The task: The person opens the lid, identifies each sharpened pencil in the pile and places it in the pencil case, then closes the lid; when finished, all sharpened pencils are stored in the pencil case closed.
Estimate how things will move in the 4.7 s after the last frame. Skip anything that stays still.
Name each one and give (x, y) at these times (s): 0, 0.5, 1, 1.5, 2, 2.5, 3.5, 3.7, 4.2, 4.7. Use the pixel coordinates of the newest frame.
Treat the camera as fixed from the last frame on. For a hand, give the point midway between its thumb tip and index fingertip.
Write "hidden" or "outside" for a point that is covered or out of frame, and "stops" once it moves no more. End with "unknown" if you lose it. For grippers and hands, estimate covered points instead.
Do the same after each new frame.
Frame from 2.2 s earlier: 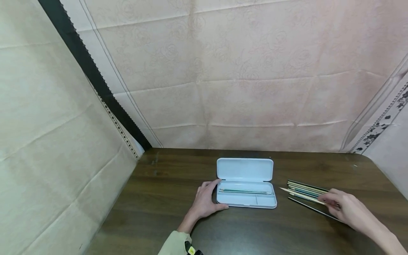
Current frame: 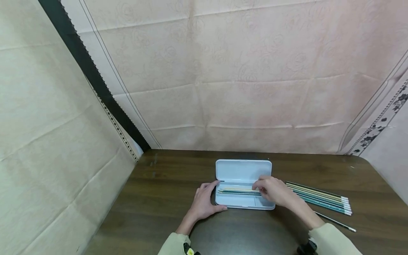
teal sharpened pencil: hidden hidden (317, 203) (317, 203) (317, 203) (317, 203) (316, 202) (316, 202) (316, 201) (307, 198)
right hand: (254, 192) (253, 192) (276, 189) (316, 204) (331, 210) (332, 211) (332, 211) (332, 211) (331, 212) (322, 205)

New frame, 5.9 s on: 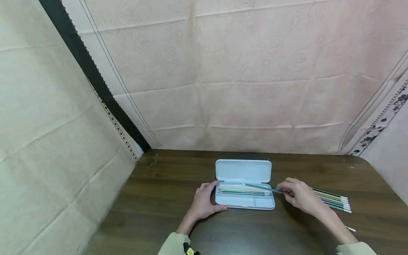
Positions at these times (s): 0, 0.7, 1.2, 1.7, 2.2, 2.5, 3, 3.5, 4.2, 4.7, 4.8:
teal sharpened pencil: (269, 189) (249, 189) (243, 190) stops
right hand: (280, 193) (261, 191) (256, 192) (259, 192) (299, 196) (318, 204) (330, 206) stops

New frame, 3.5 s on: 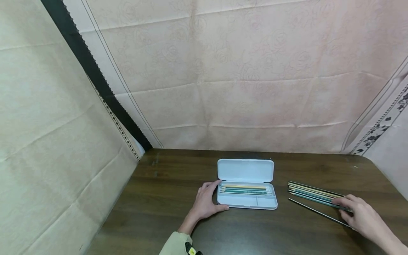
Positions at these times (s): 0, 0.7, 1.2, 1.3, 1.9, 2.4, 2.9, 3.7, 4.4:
teal sharpened pencil: (317, 200) (317, 200) (317, 200) (317, 200) (315, 199) (300, 196) (283, 192) (256, 189) (245, 190)
right hand: (335, 209) (334, 209) (333, 208) (333, 209) (331, 207) (314, 203) (294, 196) (269, 192) (258, 193)

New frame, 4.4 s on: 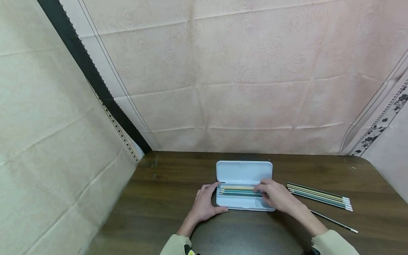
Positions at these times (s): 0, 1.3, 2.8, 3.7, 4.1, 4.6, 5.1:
right hand: (257, 194) (303, 193) (338, 205) (336, 206) stops

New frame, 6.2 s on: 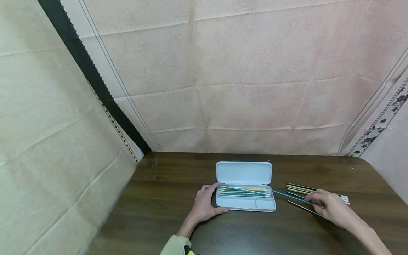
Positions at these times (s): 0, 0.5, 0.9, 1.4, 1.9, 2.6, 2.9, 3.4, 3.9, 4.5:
teal sharpened pencil: (292, 197) (279, 195) (267, 193) (253, 192) (246, 191) stops
right hand: (308, 202) (291, 199) (279, 196) (266, 194) (259, 194) (257, 194) (265, 187) (275, 173) (271, 168) (270, 172)

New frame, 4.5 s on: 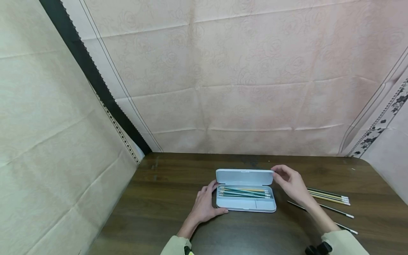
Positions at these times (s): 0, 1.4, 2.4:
light blue pencil case lid: (245, 177) (246, 186) hidden
right hand: (270, 172) (268, 189) unknown

